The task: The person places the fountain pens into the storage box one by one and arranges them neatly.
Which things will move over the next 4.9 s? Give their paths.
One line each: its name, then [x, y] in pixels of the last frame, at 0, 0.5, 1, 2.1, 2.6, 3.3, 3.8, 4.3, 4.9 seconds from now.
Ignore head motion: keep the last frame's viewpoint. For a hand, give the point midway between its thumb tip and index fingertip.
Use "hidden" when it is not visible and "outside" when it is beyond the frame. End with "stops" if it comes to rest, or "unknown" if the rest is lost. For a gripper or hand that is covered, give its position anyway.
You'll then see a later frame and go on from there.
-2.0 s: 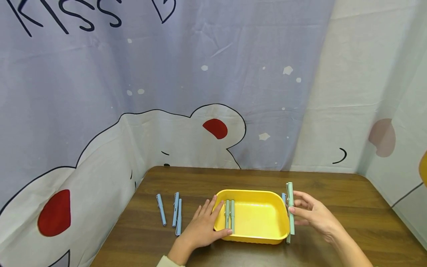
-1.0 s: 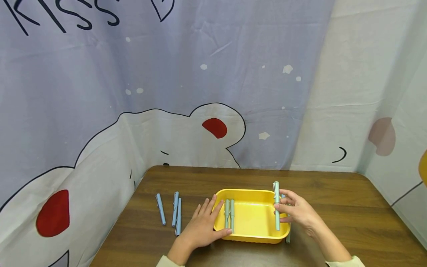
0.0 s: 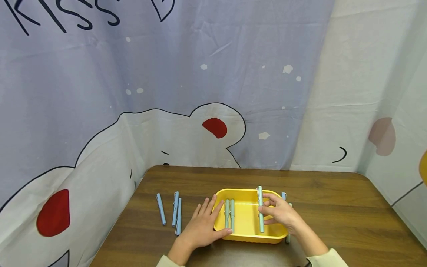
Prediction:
light green fountain pen: [261, 209] [255, 212] [248, 213] [242, 216] [240, 217] stops
right hand: [256, 200] [251, 203] [244, 206] [237, 212] [236, 213] [235, 212] [236, 212] [243, 206] [259, 200]

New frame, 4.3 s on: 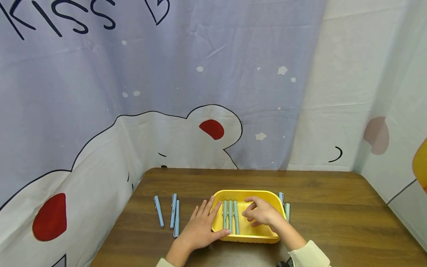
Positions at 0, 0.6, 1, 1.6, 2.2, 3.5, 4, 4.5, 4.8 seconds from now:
light green fountain pen: [288, 217] [288, 217] [288, 217] [288, 217] [288, 217] [289, 226] [297, 226] [299, 223] [299, 218]
right hand: [241, 206] [256, 200] [269, 198] [282, 199] [289, 201] [286, 207] [286, 211] [290, 209] [291, 207]

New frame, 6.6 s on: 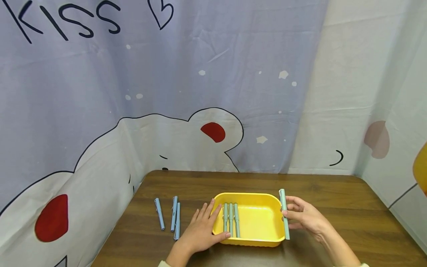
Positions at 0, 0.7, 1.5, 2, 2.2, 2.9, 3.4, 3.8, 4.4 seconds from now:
light green fountain pen: [285, 214] [275, 213] [266, 213] [259, 214] [257, 215] [251, 218] [247, 218] [246, 219] [244, 221]
right hand: [279, 203] [270, 201] [260, 202] [253, 204] [251, 205] [246, 209] [243, 210] [242, 213] [239, 215]

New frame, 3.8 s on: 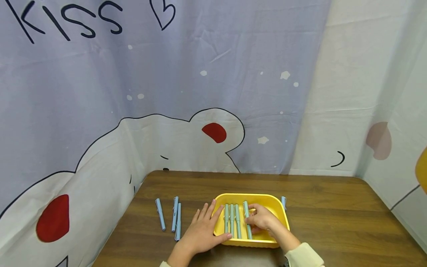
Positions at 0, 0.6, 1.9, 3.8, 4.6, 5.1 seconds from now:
light blue fountain pen: [284, 204] [284, 204] [284, 204] [285, 204] [296, 215] [301, 215]
right hand: [243, 213] [240, 216] [254, 204] [282, 200] [288, 204] [295, 204]

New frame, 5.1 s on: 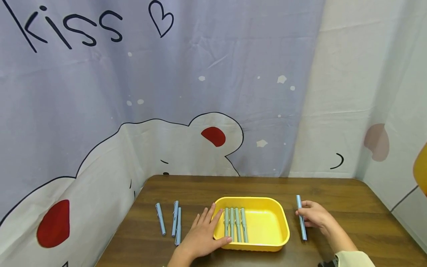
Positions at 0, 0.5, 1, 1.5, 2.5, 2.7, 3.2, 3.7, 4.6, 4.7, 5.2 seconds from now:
light blue fountain pen: [301, 217] [308, 217] [303, 216] [298, 213] [283, 216] [279, 215] [271, 215] [267, 216] [260, 216] [260, 216] [257, 219]
right hand: [294, 207] [296, 205] [293, 202] [291, 199] [276, 201] [272, 201] [265, 201] [260, 203] [254, 204] [253, 204] [250, 207]

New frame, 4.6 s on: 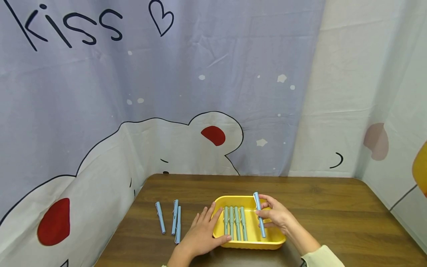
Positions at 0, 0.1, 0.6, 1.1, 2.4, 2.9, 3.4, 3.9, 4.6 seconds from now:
light blue fountain pen: [260, 215] [259, 215] [256, 218] [255, 221] [253, 224] [252, 225] [250, 225] stops
right hand: [254, 203] [253, 203] [250, 206] [249, 210] [246, 216] [246, 218] [248, 221] [247, 224] [253, 222]

